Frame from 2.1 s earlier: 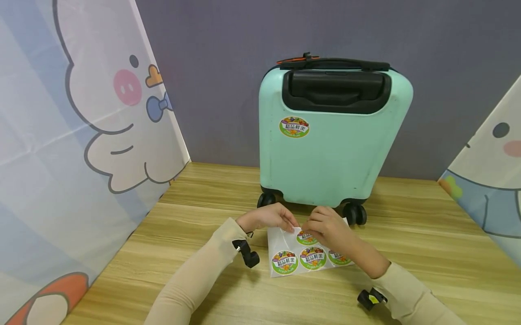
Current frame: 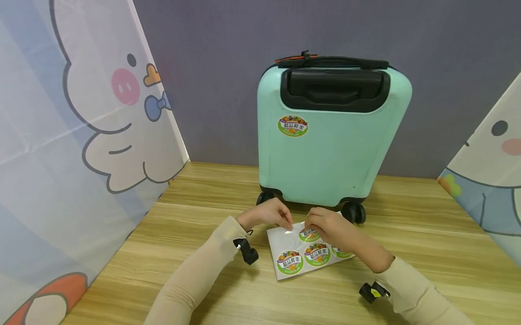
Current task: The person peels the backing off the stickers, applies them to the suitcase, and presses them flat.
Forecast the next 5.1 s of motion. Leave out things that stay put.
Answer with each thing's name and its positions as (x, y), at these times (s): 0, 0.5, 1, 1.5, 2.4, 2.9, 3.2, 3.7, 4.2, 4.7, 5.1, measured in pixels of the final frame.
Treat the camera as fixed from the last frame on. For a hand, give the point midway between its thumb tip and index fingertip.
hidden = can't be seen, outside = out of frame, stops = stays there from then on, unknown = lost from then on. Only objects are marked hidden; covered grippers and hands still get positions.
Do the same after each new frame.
oval fruit sticker: (310, 233) (309, 232) (309, 232) (313, 233) (313, 229) (312, 224) (312, 223) (314, 218) (315, 213) (316, 207) (316, 200)
left hand: (293, 231) (292, 231) (291, 231) (289, 231) (288, 233) (287, 234) (289, 232) (300, 222) (302, 213) (303, 206) (302, 199)
right hand: (309, 233) (309, 232) (308, 230) (311, 229) (311, 223) (313, 218) (313, 215) (315, 212) (317, 205) (319, 198) (320, 191)

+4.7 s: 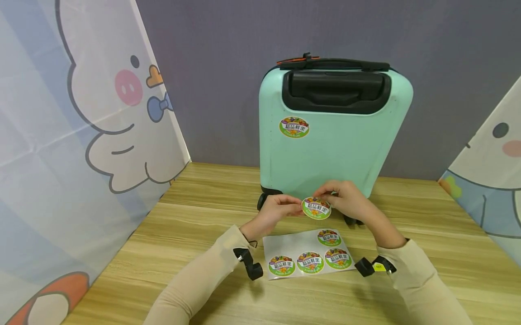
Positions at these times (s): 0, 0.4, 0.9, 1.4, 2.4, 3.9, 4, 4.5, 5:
oval fruit sticker: (317, 208) (317, 201) (319, 190) (320, 182) (324, 165) (329, 136) stops
left hand: (304, 207) (304, 200) (305, 188) (307, 181) (310, 165) (319, 147) stops
right hand: (320, 199) (321, 192) (323, 180) (325, 172) (330, 154) (344, 130) (343, 130) (339, 132) (337, 133)

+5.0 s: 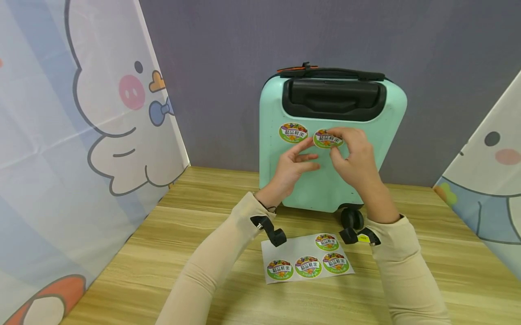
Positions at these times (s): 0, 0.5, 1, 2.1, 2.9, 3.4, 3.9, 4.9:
left hand: (317, 149) (316, 147) (315, 148) (312, 146) (304, 144) (302, 147) (302, 151) (303, 158)
right hand: (335, 138) (335, 140) (340, 140) (339, 135) (338, 134) (327, 134) (323, 146) (344, 146)

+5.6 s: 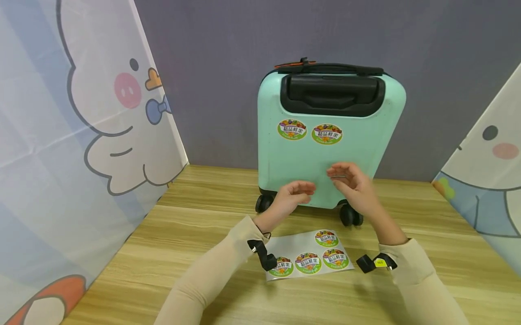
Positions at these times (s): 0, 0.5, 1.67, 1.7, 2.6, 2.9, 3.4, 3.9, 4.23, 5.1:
white sticker backing sheet: (306, 253) (306, 253) (306, 253) (306, 253) (313, 255) (309, 249) (308, 240) (311, 236) stops
oval fruit sticker: (326, 238) (326, 238) (326, 238) (326, 238) (325, 226) (324, 220) (323, 211) (323, 206) (322, 204) (322, 201)
left hand: (314, 193) (319, 218) (317, 238) (317, 238) (321, 226) (322, 215) (326, 204) (327, 199) stops
right hand: (336, 175) (333, 206) (339, 231) (339, 231) (337, 227) (335, 221) (334, 211) (333, 203) (332, 201) (329, 195)

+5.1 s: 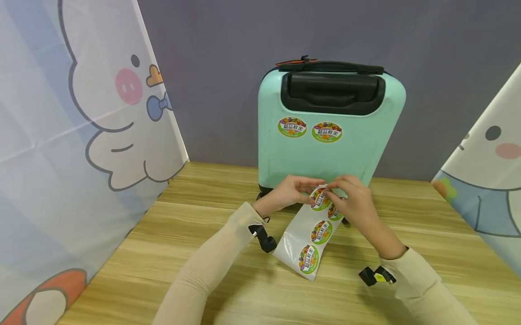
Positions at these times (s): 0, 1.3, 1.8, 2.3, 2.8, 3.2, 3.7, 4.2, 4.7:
white sticker backing sheet: (310, 230) (311, 233) (310, 233) (307, 233) (307, 236) (305, 237) (303, 238) (293, 243) (282, 244)
left hand: (324, 194) (317, 199) (316, 201) (314, 201) (312, 202) (312, 203) (313, 203) (308, 211) (301, 217)

